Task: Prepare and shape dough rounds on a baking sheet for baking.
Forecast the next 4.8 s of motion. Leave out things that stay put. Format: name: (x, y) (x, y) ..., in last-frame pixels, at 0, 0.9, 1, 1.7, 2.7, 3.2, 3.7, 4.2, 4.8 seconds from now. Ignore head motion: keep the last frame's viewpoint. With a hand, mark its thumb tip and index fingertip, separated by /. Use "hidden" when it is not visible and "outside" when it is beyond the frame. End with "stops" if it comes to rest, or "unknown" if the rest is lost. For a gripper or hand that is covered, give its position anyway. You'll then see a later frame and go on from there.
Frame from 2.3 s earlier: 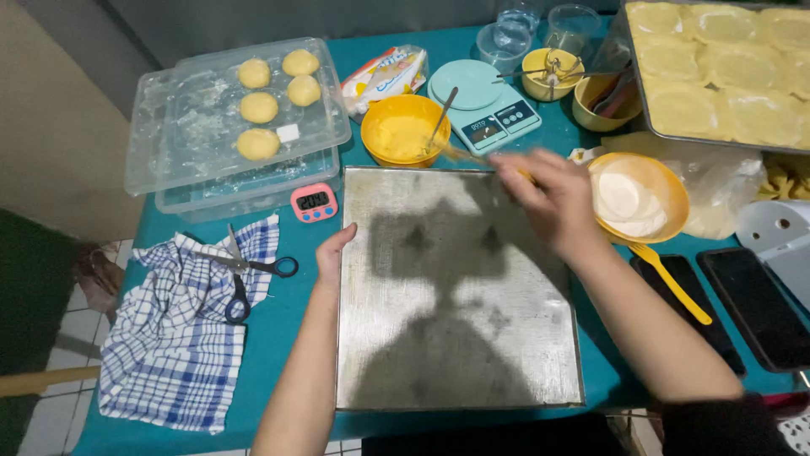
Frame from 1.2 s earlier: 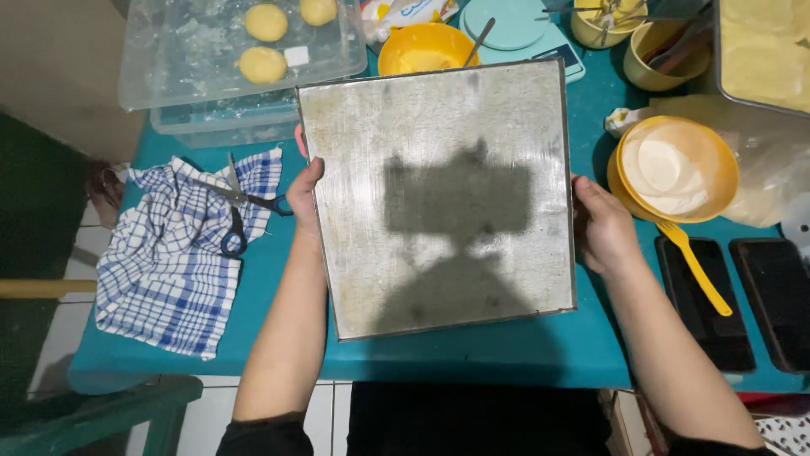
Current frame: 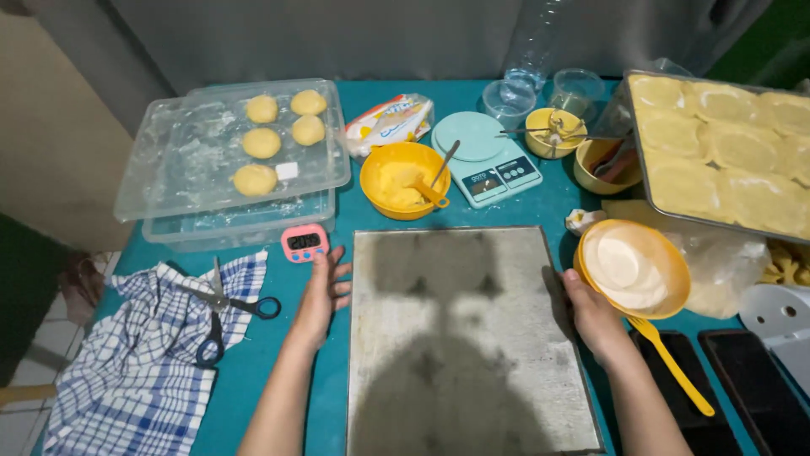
clear plastic lid: (234, 149) (234, 149) (241, 147) (236, 148) (330, 375) (331, 340) (315, 332) (333, 330) (334, 350)
yellow dough round: (308, 103) (308, 103) (308, 103) (306, 106) (290, 268) (286, 264) (254, 266) (274, 261) (276, 274)
yellow dough round: (308, 129) (308, 129) (308, 129) (303, 130) (350, 276) (344, 267) (311, 260) (328, 253) (332, 266)
yellow dough round: (261, 109) (261, 109) (261, 109) (258, 114) (270, 341) (271, 335) (247, 335) (269, 324) (275, 337)
yellow dough round: (261, 142) (261, 142) (261, 142) (257, 142) (347, 347) (346, 337) (320, 322) (340, 310) (347, 322)
yellow dough round: (254, 180) (254, 180) (254, 180) (245, 174) (426, 361) (422, 345) (392, 316) (410, 301) (416, 313)
small clear plastic cup: (626, 266) (626, 266) (626, 266) (626, 266) (626, 266) (626, 266) (618, 263) (548, 186) (535, 218)
left hand: (317, 257)/(340, 251) (351, 268)/(355, 259) (349, 268)/(355, 259) (348, 265)/(354, 258) (389, 261)/(419, 250) (409, 276)/(445, 268) (384, 321)/(425, 311) (311, 285)/(361, 277) (311, 264)/(377, 253)
right hand: (572, 274)/(562, 279) (348, 180)/(345, 183) (348, 176)/(347, 180) (339, 167)/(330, 163) (450, 252)/(425, 246) (613, 262)/(623, 253) (636, 311)/(639, 303) (547, 210)/(550, 210) (563, 314)/(579, 271)

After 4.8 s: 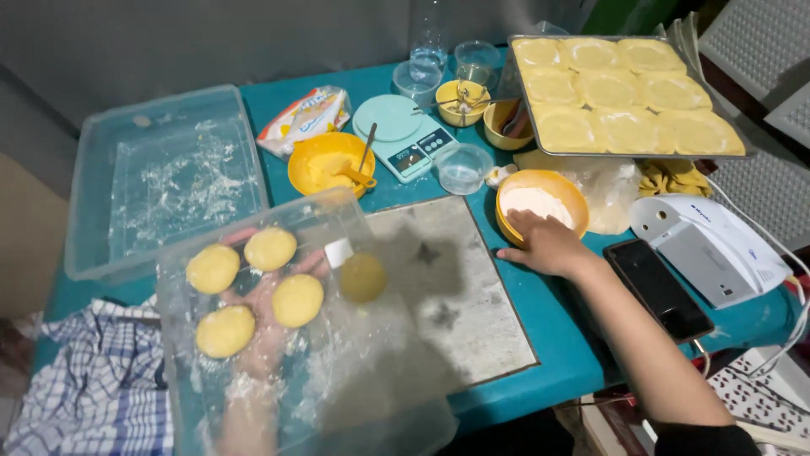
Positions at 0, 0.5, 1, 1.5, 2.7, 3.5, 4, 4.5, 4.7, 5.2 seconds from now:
clear plastic lid: (291, 332) (302, 364) (245, 416) (250, 428) (333, 405) (327, 406) (323, 420) (320, 425) (317, 424) (306, 444)
yellow dough round: (213, 269) (189, 306) (97, 401) (92, 416) (218, 329) (213, 348) (206, 364) (206, 371) (201, 369) (213, 335)
yellow dough round: (270, 248) (250, 272) (164, 346) (170, 358) hidden hidden hidden hidden hidden (263, 342)
yellow dough round: (225, 331) (217, 372) (150, 453) outside (255, 400) (253, 405) (243, 421) (238, 426) (235, 425) (207, 455)
yellow dough round: (297, 300) (294, 321) (228, 375) (240, 392) (341, 362) (337, 367) (330, 377) (325, 381) (321, 378) (300, 401)
yellow dough round: (362, 276) (361, 281) (295, 316) (308, 335) (411, 339) (406, 344) (400, 356) (394, 361) (392, 356) (375, 363)
left hand: (249, 252)/(316, 230) (192, 321)/(276, 279) (118, 428)/(200, 351) (256, 402)/(248, 337) (389, 390)/(337, 298) (389, 389)/(341, 306) (380, 400)/(326, 320) (364, 388)/(330, 330) (367, 393)/(331, 330) (335, 446)/(324, 345)
right hand: (501, 253)/(508, 212) (517, 251)/(521, 233) (501, 247)/(518, 209) (521, 217)/(534, 206) (264, 330)/(199, 302) (252, 337)/(229, 317) (237, 358)/(227, 338) (238, 362)/(233, 347) (231, 356)/(233, 346) (230, 331)/(221, 307)

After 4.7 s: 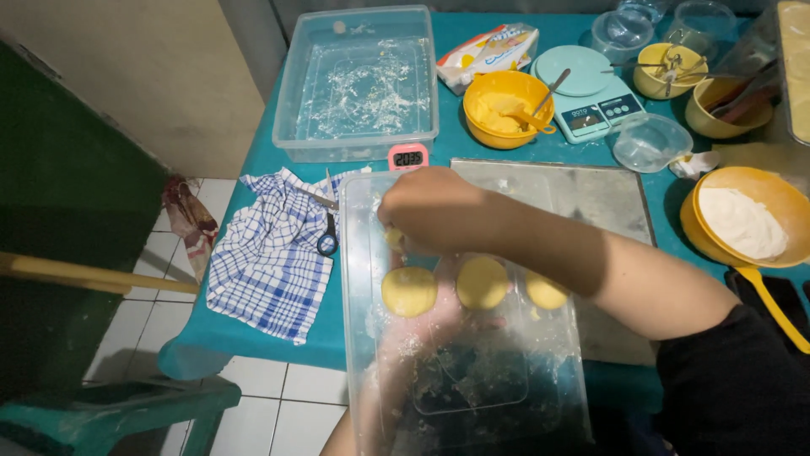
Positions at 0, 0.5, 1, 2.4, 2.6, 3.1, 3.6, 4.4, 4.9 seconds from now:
clear plastic lid: (462, 322) (463, 327) (353, 328) (354, 304) (407, 293) (519, 310) (522, 323) (521, 329) (406, 323)
yellow dough round: (396, 236) (431, 203) (492, 183) (487, 187) stops
yellow dough round: hidden (462, 226) (313, 245) (328, 241) (396, 210) (542, 205) (564, 225) (606, 220) (581, 194)
yellow dough round: (409, 290) (405, 296) (293, 330) (312, 320) (371, 291) (480, 277) (484, 295) (488, 299) (368, 337)
yellow dough round: (481, 282) (476, 287) (351, 290) (362, 286) (426, 266) (546, 273) (553, 290) (548, 291) (419, 297)
yellow dough round: (547, 289) (542, 283) (407, 257) (417, 255) (489, 244) (618, 272) (625, 296) (621, 288) (480, 266)
left hand: (502, 317)/(485, 251) (485, 340)/(483, 258) (263, 305)/(332, 256) (319, 285)/(340, 257) (346, 262)/(407, 224) (570, 313)/(545, 261) (573, 334)/(556, 267) (501, 267)/(529, 248) (337, 296)/(412, 256)
right hand: (407, 238)/(409, 232) (431, 211)/(421, 191) (489, 191)/(483, 175) (648, 194)/(668, 187) (705, 217)/(705, 212) (688, 215)/(692, 186) (560, 254)/(539, 207) (589, 235)/(573, 211) (570, 201)/(563, 181)

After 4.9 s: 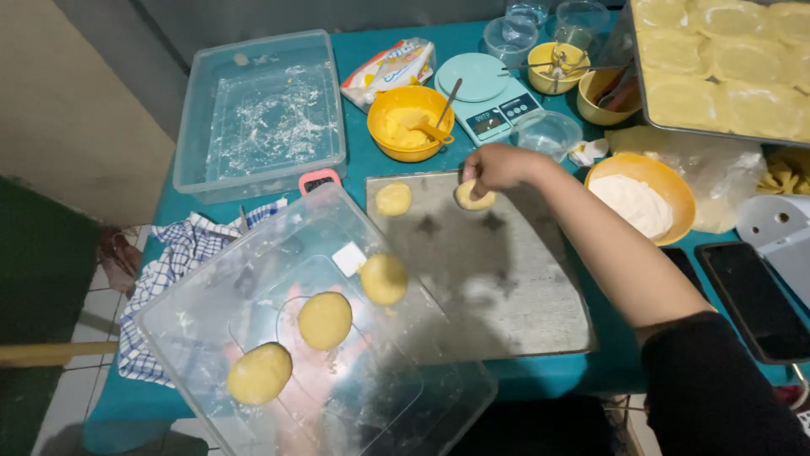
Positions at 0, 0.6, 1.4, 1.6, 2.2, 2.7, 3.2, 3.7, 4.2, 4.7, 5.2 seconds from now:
clear plastic lid: (314, 348) (365, 326) (441, 329) (429, 338) (400, 346) (354, 355) (232, 402) (286, 366) (390, 334) (381, 337) (365, 337)
yellow dough round: (259, 372) (314, 339) (391, 307) (374, 330) (353, 378) (375, 399) (393, 268) (387, 261) stops
yellow dough round: (325, 319) (383, 302) (469, 278) (460, 289) (436, 307) (374, 321) (237, 372) (300, 340) (413, 299) (415, 327) (413, 349)
yellow dough round: (383, 279) (444, 273) (524, 281) (513, 292) (493, 297) (434, 290) (289, 312) (361, 293) (480, 278) (485, 279) (469, 281)
left hand: (236, 334)/(314, 280) (395, 311)/(378, 268) (381, 273)/(429, 255) (387, 289)/(421, 263) (328, 292)/(403, 262) (258, 333)/(345, 288) (126, 445)/(195, 348) (189, 385)/(267, 311) (318, 297)/(402, 262) (321, 302)/(403, 270) (305, 313)/(393, 275)
right hand: (474, 199)/(467, 181) (586, 225)/(612, 203) (408, 342)/(383, 276) (383, 356)/(352, 289) (362, 391)/(341, 362) (382, 408)/(367, 378) (387, 272)/(381, 252) (544, 221)/(579, 184) (585, 248)/(599, 210) (429, 343)/(394, 295) (436, 349)/(411, 332)

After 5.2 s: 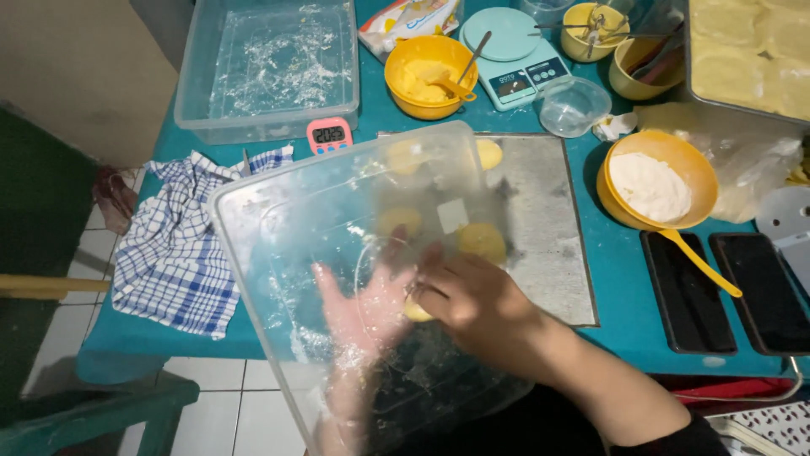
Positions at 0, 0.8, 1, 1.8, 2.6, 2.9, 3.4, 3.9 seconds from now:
clear plastic lid: (370, 291) (296, 295) (317, 292) (376, 280) (337, 293) (169, 351) (136, 373) (271, 254)
yellow dough round: (419, 307) (479, 210) (471, 212) stops
yellow dough round: (481, 244) (379, 231) (399, 235) (474, 238) (489, 288) (440, 275) (396, 288) hidden
left hand: (311, 262)/(403, 232) (217, 299)/(300, 238) (239, 291)/(319, 230) (313, 244)/(404, 213) (253, 279)/(339, 226) (91, 388)/(156, 293) (52, 439)/(97, 341) (157, 300)/(232, 239)
right hand: (443, 308)/(420, 290) (489, 212)/(483, 183) (572, 204)/(602, 163) (496, 267)/(466, 202) (480, 312)/(471, 276) (434, 299)/(427, 277) (383, 288)/(390, 263) (430, 257)/(410, 257)

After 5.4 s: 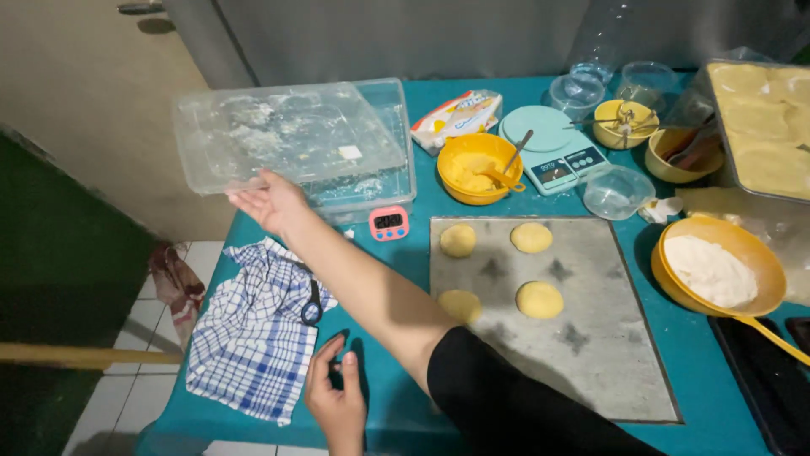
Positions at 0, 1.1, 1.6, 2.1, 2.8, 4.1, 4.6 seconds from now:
clear plastic lid: (289, 136) (330, 145) stops
left hand: (349, 352)/(340, 340) (430, 274)/(424, 258) (451, 244)/(453, 226) (470, 266)/(464, 236) (466, 262)/(466, 255) (465, 267)/(462, 253) (463, 264)/(464, 240)
right hand: (266, 168)/(251, 179) (471, 254)/(472, 222) (464, 266)/(469, 232) (476, 265)/(473, 240) (467, 246)/(454, 222) (465, 251)/(459, 227) (484, 253)/(481, 226)

